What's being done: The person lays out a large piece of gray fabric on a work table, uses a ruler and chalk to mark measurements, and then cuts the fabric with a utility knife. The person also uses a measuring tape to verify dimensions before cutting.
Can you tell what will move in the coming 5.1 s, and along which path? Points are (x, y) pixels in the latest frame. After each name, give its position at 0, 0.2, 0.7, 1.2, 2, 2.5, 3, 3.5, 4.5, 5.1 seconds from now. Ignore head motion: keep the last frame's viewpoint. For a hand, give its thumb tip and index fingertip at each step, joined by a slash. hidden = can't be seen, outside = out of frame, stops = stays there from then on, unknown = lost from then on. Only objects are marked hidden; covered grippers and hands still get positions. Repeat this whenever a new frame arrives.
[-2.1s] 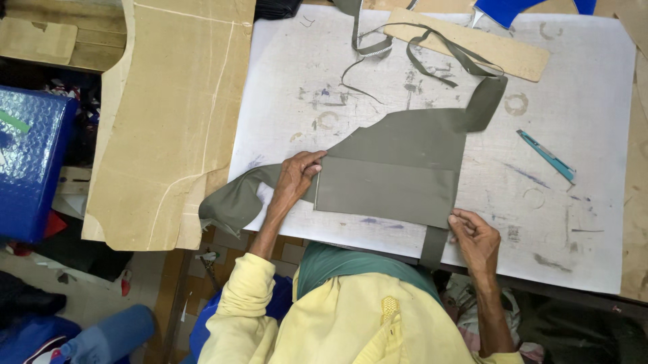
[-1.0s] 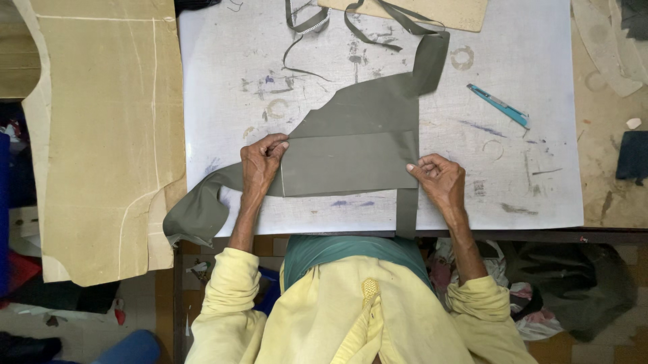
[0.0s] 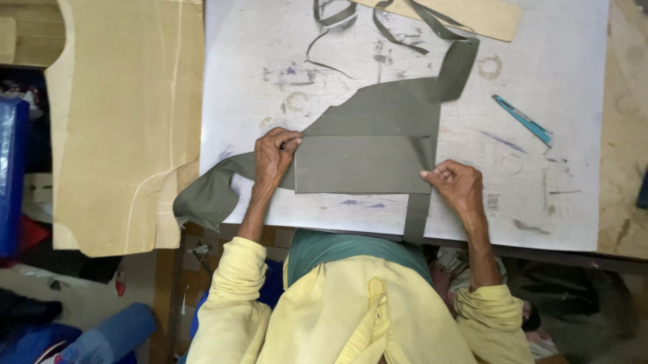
teal utility knife: (522, 120) (522, 120) (522, 120) (522, 120) (522, 120) (522, 120) (522, 120) (521, 114) (333, 122) (550, 78)
left hand: (300, 139)/(300, 134) (300, 141)/(301, 135) (301, 138)/(302, 134) (303, 148)/(306, 139) (334, 187)/(331, 177) (350, 166)/(336, 135) (354, 166)/(325, 133) (356, 167)/(325, 135) (341, 162)/(318, 143) (336, 163)/(312, 147)
right hand: (425, 176)/(434, 178) (425, 178)/(434, 180) (425, 180)/(433, 182) (424, 181)/(441, 173) (407, 177)/(409, 164) (403, 175)/(428, 140) (401, 178)/(430, 141) (517, 128)/(529, 113) (332, 126)/(314, 121) (541, 83)/(545, 86)

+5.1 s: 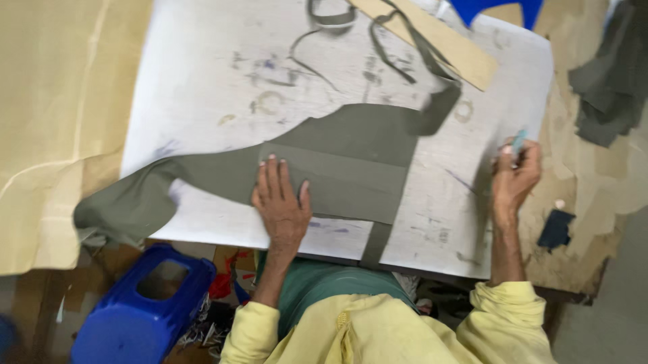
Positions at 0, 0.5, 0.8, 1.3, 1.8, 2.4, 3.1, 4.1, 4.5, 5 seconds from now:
teal utility knife: (517, 146) (590, 327) (572, 304) (582, 330) (557, 347) (440, 290) (534, 258) (541, 249) (530, 231) (523, 226)
yellow measuring tape: hidden hidden hidden (602, 306) (546, 308) (508, 304) (425, 227) (419, 204) (421, 197) (415, 196)
left hand: (306, 183)/(282, 161) (310, 180)/(289, 160) (319, 194)/(295, 172) (390, 219)/(385, 198) (488, 343)/(490, 326) (431, 303)/(421, 293) (272, 216)/(268, 203) (260, 169)/(253, 156) (265, 167)/(261, 157) (268, 173)/(266, 166)
right hand: (507, 146)/(508, 148) (620, 310)/(615, 304) (584, 295)/(598, 295) (592, 308)/(582, 309) (541, 323)/(515, 322) (433, 279)/(424, 270) (520, 237)/(523, 241) (523, 225)/(530, 222) (509, 213)/(512, 213) (505, 218)/(510, 214)

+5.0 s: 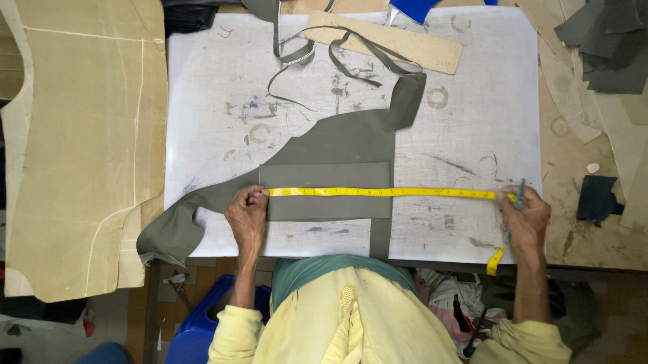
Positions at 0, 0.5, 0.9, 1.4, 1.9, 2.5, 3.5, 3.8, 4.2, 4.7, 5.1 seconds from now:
teal utility knife: (517, 202) (607, 317) (580, 246) (426, 212) (279, 242) (298, 241) (364, 246) (385, 249) (416, 252) (457, 257) (454, 245)
yellow measuring tape: (395, 192) (523, 296) hidden hidden hidden hidden hidden hidden hidden hidden hidden
gray fabric strip: hidden hidden hidden hidden hidden hidden hidden (367, 280) (370, 280) (355, 264) (246, 272)
left hand: (265, 195)/(263, 190) (335, 247)/(336, 238) (305, 235)/(305, 225) (255, 233)/(264, 228) (264, 231)/(266, 228) (268, 235)/(280, 234) (311, 245)/(307, 230) (368, 272)/(329, 246) (370, 271)/(334, 247) (350, 267)/(343, 257) (199, 276)/(194, 270)
right hand: (501, 199)/(505, 194) (583, 290)/(587, 292) (571, 249)/(572, 244) (411, 204)/(404, 189) (288, 242)/(271, 239) (312, 245)/(289, 241) (376, 249)/(350, 244) (372, 246)/(345, 241) (451, 257)/(420, 245) (452, 257)/(445, 239) (449, 249)/(444, 229)

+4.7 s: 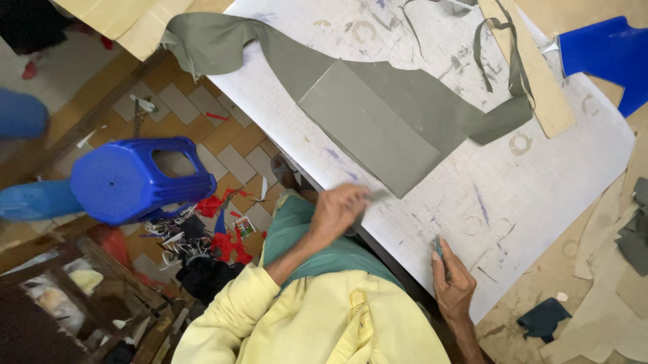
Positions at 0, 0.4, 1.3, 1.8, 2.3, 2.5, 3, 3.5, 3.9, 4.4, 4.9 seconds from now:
teal utility knife: (440, 257) (445, 247) (355, 178) (347, 196) (338, 216) (302, 137) (295, 50) (294, 126) (294, 187) (380, 236) hidden
gray fabric strip: (373, 196) (313, 114) hidden hidden hidden hidden hidden hidden hidden hidden hidden
tapered gray fabric offcut: hidden hidden (220, 28) (220, 28) (215, 30) (199, 14) (191, 16) (200, 26) (253, 52) outside outside
left hand: (364, 196)/(365, 184) (271, 78)/(265, 71) (308, 100)/(327, 93) (307, 95)/(324, 89) (288, 40)/(296, 23) (289, 37)/(304, 14) (290, 44)/(318, 28) (290, 47)/(313, 48) (252, 48)/(268, 20) outside (344, 98)/(344, 74)
right hand: (436, 254)/(444, 238) (440, 247)/(447, 231) (351, 180)/(350, 143) (348, 295)/(358, 275) (342, 202)/(348, 197) (303, 130)/(317, 121) (294, 48)/(310, 41) (251, 112)/(274, 86) (302, 176)/(318, 173) (391, 225)/(397, 222) (423, 153)/(427, 136)

